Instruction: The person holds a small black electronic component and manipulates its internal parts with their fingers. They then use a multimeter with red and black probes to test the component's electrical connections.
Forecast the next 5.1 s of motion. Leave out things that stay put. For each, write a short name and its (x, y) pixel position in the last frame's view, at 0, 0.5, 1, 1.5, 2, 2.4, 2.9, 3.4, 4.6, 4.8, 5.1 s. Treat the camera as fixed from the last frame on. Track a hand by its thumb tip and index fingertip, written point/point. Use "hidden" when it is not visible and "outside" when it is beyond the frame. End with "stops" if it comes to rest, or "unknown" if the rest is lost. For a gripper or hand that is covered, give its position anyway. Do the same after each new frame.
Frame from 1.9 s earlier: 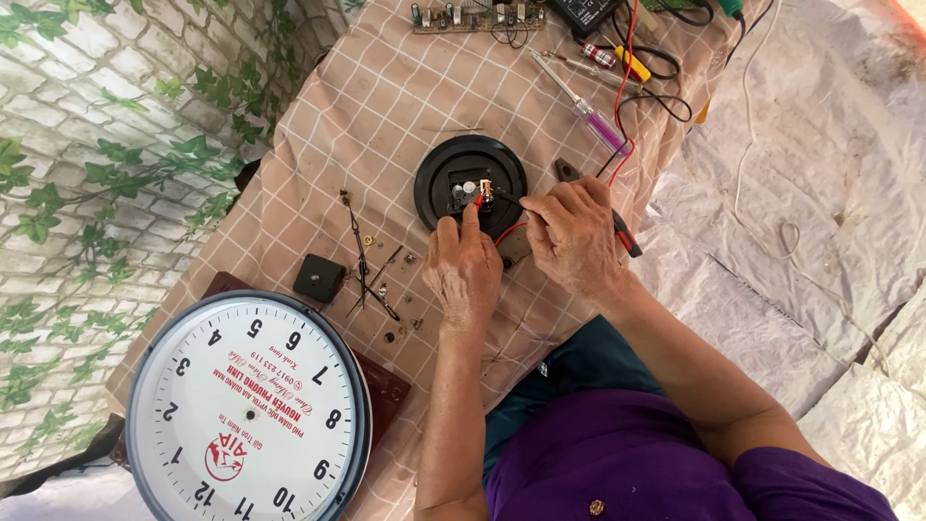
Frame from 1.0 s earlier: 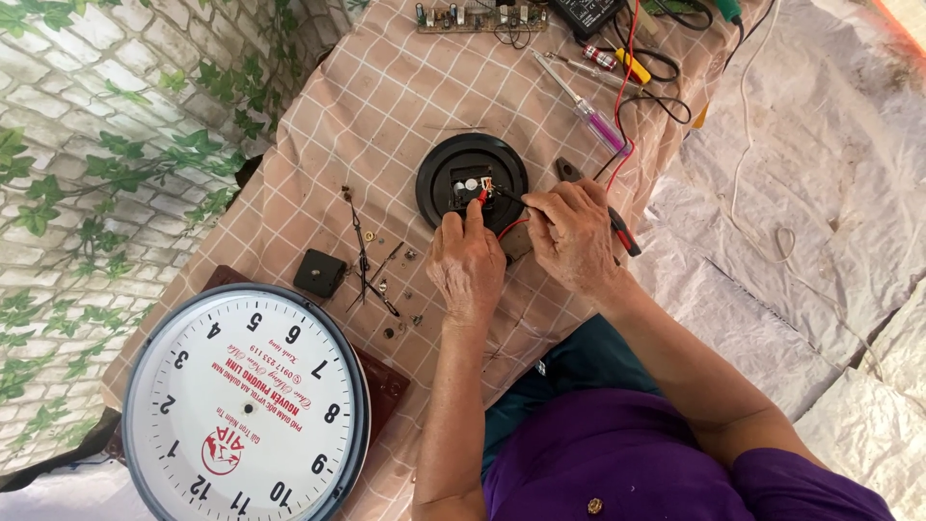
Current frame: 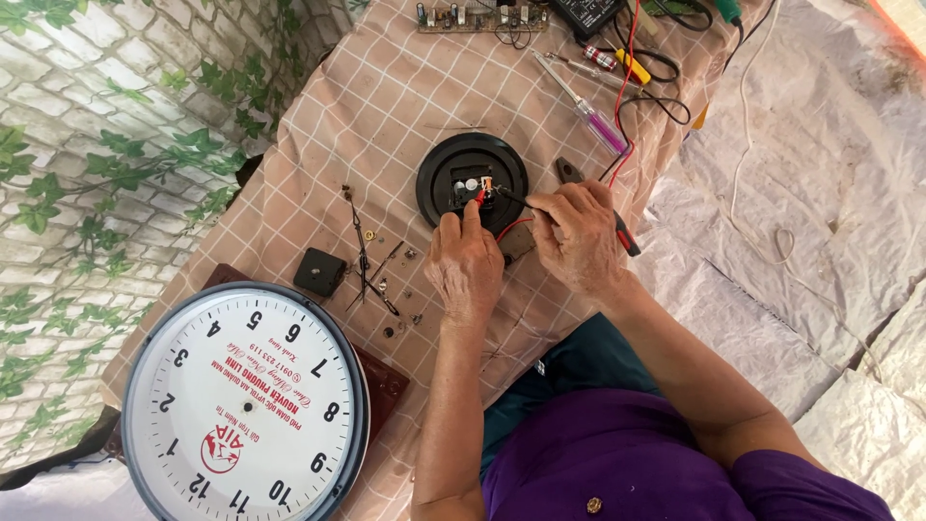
black multimeter probe: (519, 200) (514, 202) (511, 202) (500, 202) (500, 202) (515, 199) stops
left hand: (470, 224)/(473, 206) (471, 225)/(472, 207) (465, 226)/(463, 205) (459, 225)/(457, 208) (457, 224)/(454, 207) (468, 229)/(469, 210) stops
right hand: (536, 205)/(527, 203) (533, 209)/(523, 205) (529, 209)/(517, 203) (516, 208)/(508, 204) (517, 211)/(509, 205) (535, 209)/(524, 202) (536, 208)/(527, 202) (537, 209)/(530, 200) (538, 205)/(529, 197) stops

